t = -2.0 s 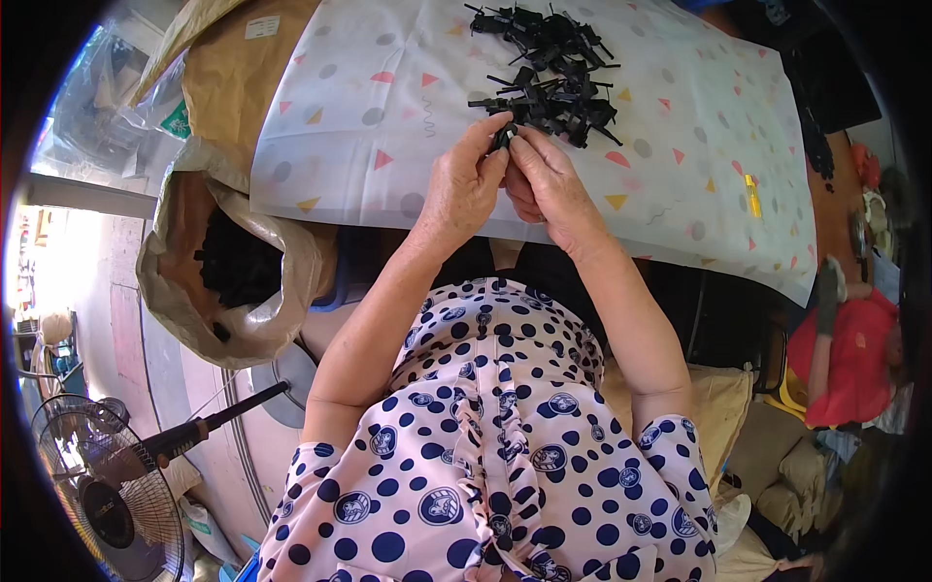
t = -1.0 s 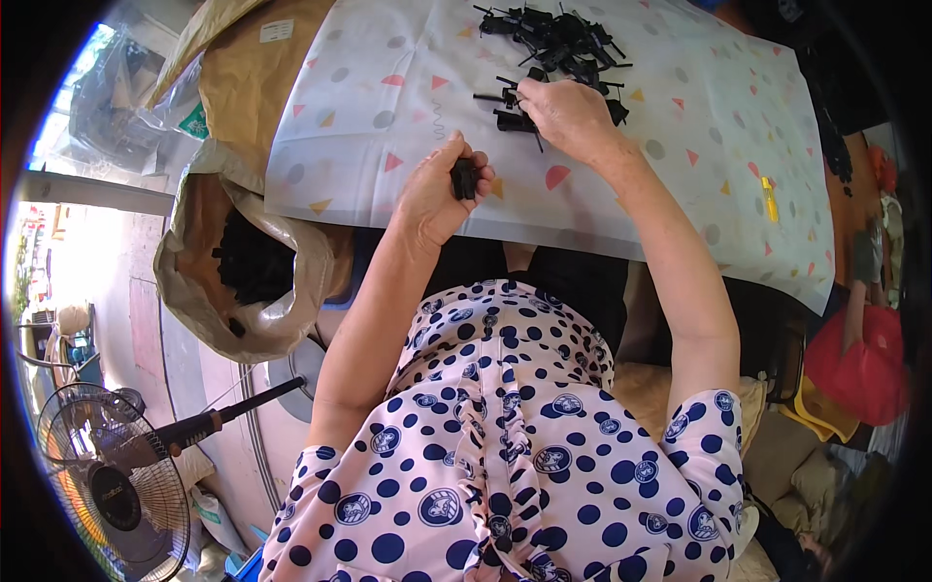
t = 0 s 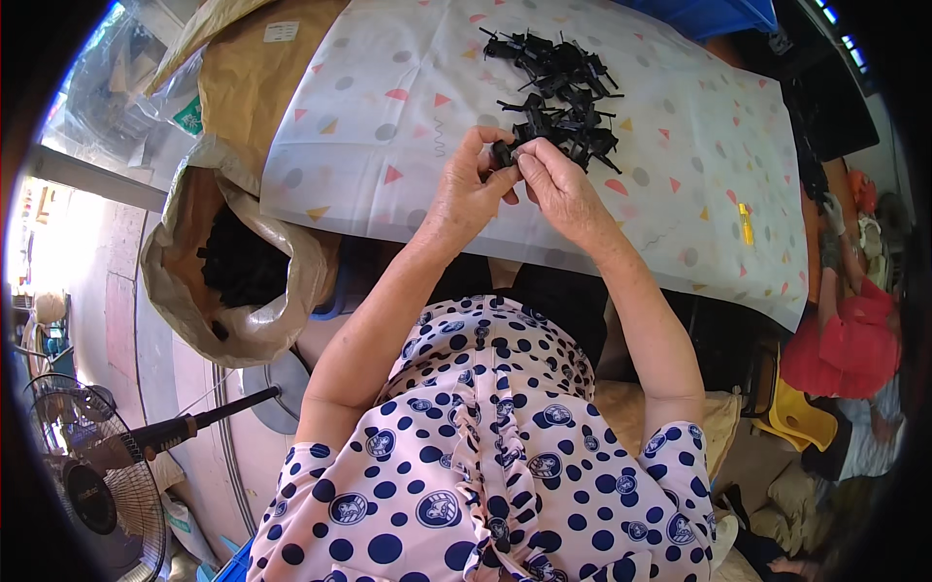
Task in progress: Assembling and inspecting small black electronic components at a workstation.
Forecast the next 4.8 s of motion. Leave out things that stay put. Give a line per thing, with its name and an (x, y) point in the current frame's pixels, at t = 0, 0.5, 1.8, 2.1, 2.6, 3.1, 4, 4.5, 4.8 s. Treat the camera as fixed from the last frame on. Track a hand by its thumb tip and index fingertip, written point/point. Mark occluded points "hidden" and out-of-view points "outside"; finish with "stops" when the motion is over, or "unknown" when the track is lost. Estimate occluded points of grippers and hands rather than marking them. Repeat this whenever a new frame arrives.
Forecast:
small metal trimming blade: (517, 151) (509, 163) hidden (524, 155) (527, 158) (500, 160) (513, 137) (519, 124) (523, 121)
left hand: (514, 173)/(509, 145) (505, 178)/(503, 156) (500, 171)/(518, 150) (494, 184)/(513, 152) (514, 179)/(520, 145) (495, 173)/(500, 142) (267, 219)/(263, 195) (512, 154)/(505, 125) (508, 153)/(510, 122)
right hand: (522, 157)/(517, 164) (513, 170)/(509, 174) (512, 163)/(502, 171) (503, 164)/(500, 164) (538, 161)/(511, 155) (506, 164)/(490, 155) (507, 133)/(514, 130) (506, 137)/(505, 138) (505, 137)/(509, 137)

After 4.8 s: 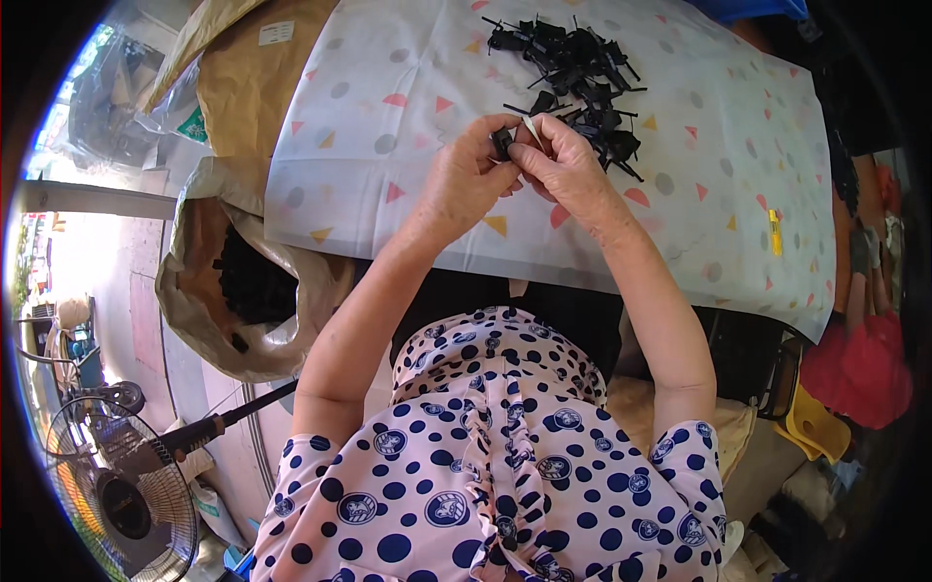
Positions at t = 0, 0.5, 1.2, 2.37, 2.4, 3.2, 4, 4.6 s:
small metal trimming blade: (532, 129) (512, 119) hidden (511, 123) (508, 125) hidden hidden (588, 109)
small black plastic component: (502, 144) (494, 128) (459, 79) (500, 118) (498, 118) (473, 128) (504, 196) hidden
left hand: (516, 166)/(517, 128) (500, 148)/(504, 116) (480, 94)/(475, 67) (503, 139)/(506, 96) (502, 140)/(505, 96) (476, 131)/(482, 110) (516, 162)/(526, 146) (553, 146)/(541, 88)
right hand: (512, 148)/(516, 148) (512, 133)/(505, 143) (516, 95)/(514, 98) (523, 117)/(498, 115) (516, 119)/(493, 115) (561, 145)/(552, 131) (609, 163)/(595, 155) (561, 126)/(560, 127)

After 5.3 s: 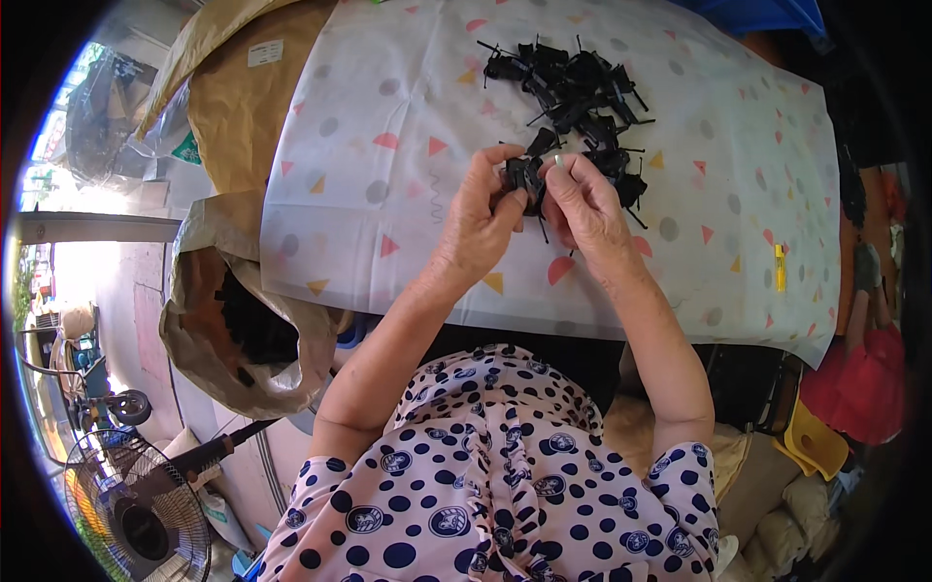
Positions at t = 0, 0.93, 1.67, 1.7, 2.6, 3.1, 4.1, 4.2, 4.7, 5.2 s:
small metal trimming blade: (559, 160) (519, 172) (518, 250) (517, 250) (551, 257) (567, 262) (470, 278) (458, 277) hidden hidden
small black plastic component: hidden hidden hidden hidden (472, 314) (484, 344) hidden hidden hidden hidden
small black plastic component: (518, 175) (511, 168) (516, 234) (515, 233) (490, 245) (527, 285) (459, 276) (446, 276) (232, 315) hidden
left hand: (517, 194)/(522, 154) (508, 191)/(518, 149) (511, 259)/(516, 219) (509, 256)/(516, 217) (479, 256)/(479, 208) (520, 293)/(534, 250) (467, 295)/(468, 269) (457, 293)/(448, 267) (241, 320)/(225, 301) (455, 288)/(436, 217)
right hand: (550, 171)/(542, 179) (523, 181)/(503, 177) (524, 259)/(505, 235) (523, 258)/(504, 233) (538, 270)/(519, 261) (543, 278)/(542, 273) (474, 287)/(469, 291) (462, 284)/(457, 286) (536, 173)/(564, 162) (520, 211)/(524, 213)

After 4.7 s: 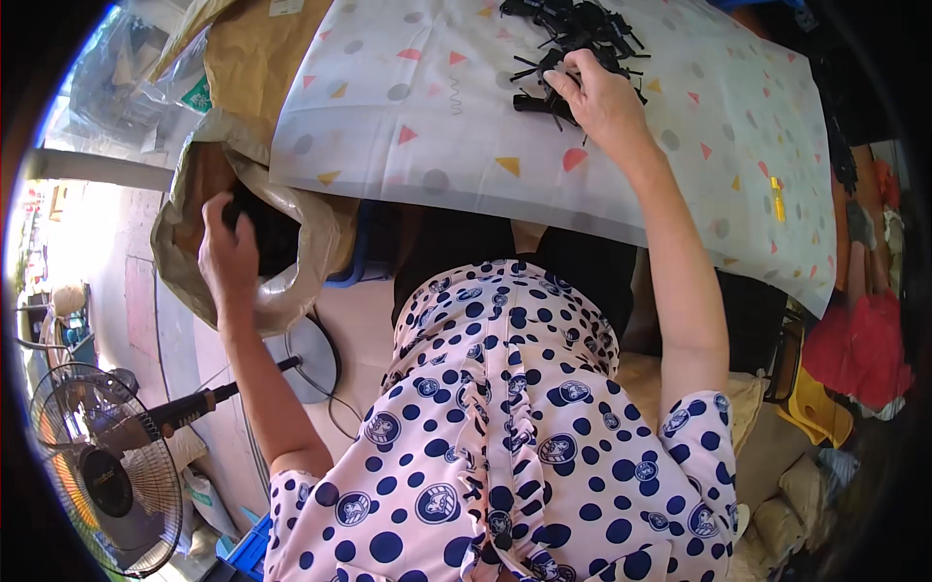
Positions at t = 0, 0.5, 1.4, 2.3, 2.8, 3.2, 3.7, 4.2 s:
small metal trimming blade: hidden hidden (507, 124) (516, 125) (549, 108) (531, 112) (519, 126) (507, 121)
small black plastic component: hidden (537, 113) (491, 127) (504, 125) (479, 115) (501, 144) (509, 125) (498, 125)
left hand: (240, 218)/(227, 197) (475, 157)/(458, 101) (504, 146)/(495, 112) (506, 142)/(502, 111) (466, 111)/(480, 85) (496, 138)/(517, 112) (503, 142)/(512, 108) (497, 137)/(506, 106)
right hand: (548, 75)/(571, 72) (536, 92)/(539, 102) (514, 123)/(508, 138) (517, 132)/(510, 135) (529, 117)/(513, 115) (512, 129)/(497, 125) (530, 126)/(505, 134) (508, 127)/(490, 121)

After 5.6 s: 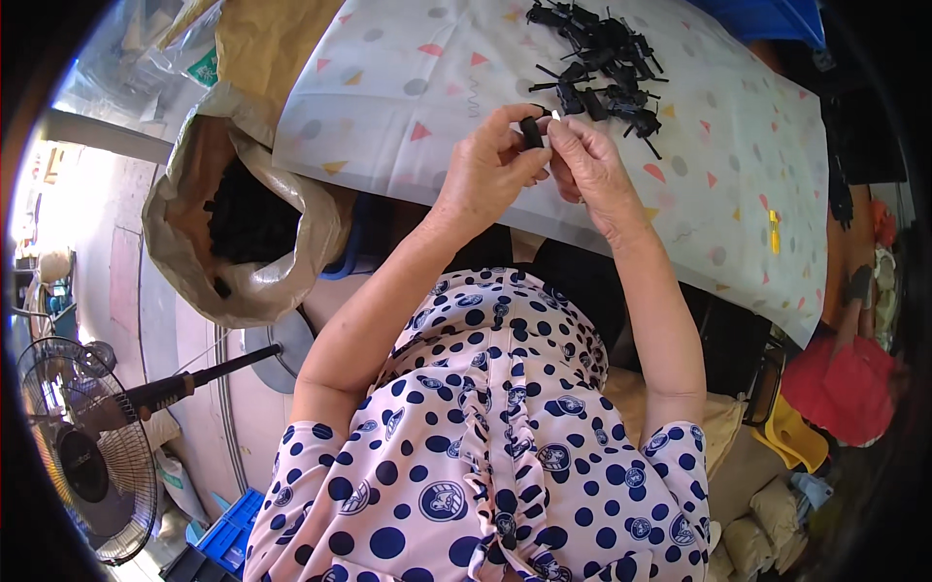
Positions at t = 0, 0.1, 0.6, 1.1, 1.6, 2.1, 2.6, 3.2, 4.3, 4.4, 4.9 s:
small metal trimming blade: (556, 116) (562, 122) (551, 146) (543, 137) (571, 129) (570, 136) (548, 141) hidden (553, 123) (563, 121) (535, 143)
small black plastic component: (532, 134) (528, 135) (534, 144) (533, 138) (499, 127) (538, 152) (537, 139) (348, 129) hidden hidden hidden
small black plastic component: (541, 114) (541, 114) (541, 114) (541, 114) (541, 114) (541, 114) (541, 114) (541, 114) (533, 137) (527, 141) (515, 141)
left hand: (548, 158)/(538, 117) (543, 155)/(539, 118) (543, 163)/(543, 137) (534, 157)/(537, 129) (494, 121)/(507, 95) (549, 170)/(564, 135) (535, 157)/(549, 120) (355, 144)/(355, 105) (547, 168)/(539, 115) (545, 168)/(539, 122) (528, 163)/(532, 136)
right hand: (549, 127)/(540, 141) (557, 128)/(545, 139) (558, 155)/(551, 165) (542, 150)/(539, 152) (554, 133)/(541, 132) (550, 143)/(540, 146) (557, 143)/(531, 143) (561, 104)/(558, 113) (542, 129)/(533, 139) (561, 131)/(542, 144) (540, 153)/(535, 162)

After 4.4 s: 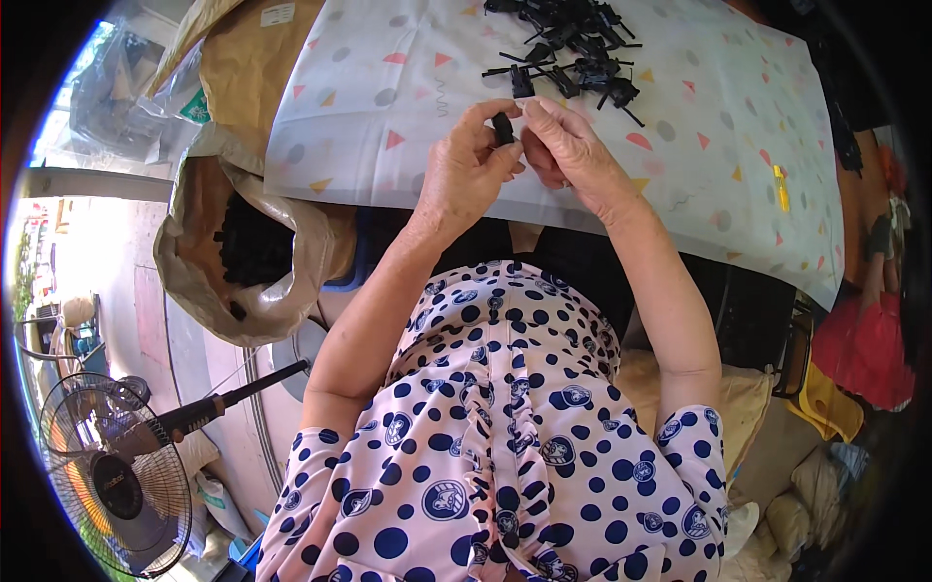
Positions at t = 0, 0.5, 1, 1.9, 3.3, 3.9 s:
small metal trimming blade: (526, 103) (503, 130) (494, 124) (555, 122) hidden hidden
small black plastic component: (502, 129) (490, 132) (484, 126) (518, 141) hidden hidden
left hand: (519, 154)/(507, 109) (501, 151)/(501, 124) (484, 141)/(483, 114) (530, 159)/(540, 119) (241, 227)/(229, 203) (430, 117)/(427, 88)
right hand: (524, 113)/(510, 130) (508, 139)/(507, 149) (496, 133)/(494, 142) (530, 134)/(524, 140) (510, 93)/(538, 81) (552, 75)/(565, 70)

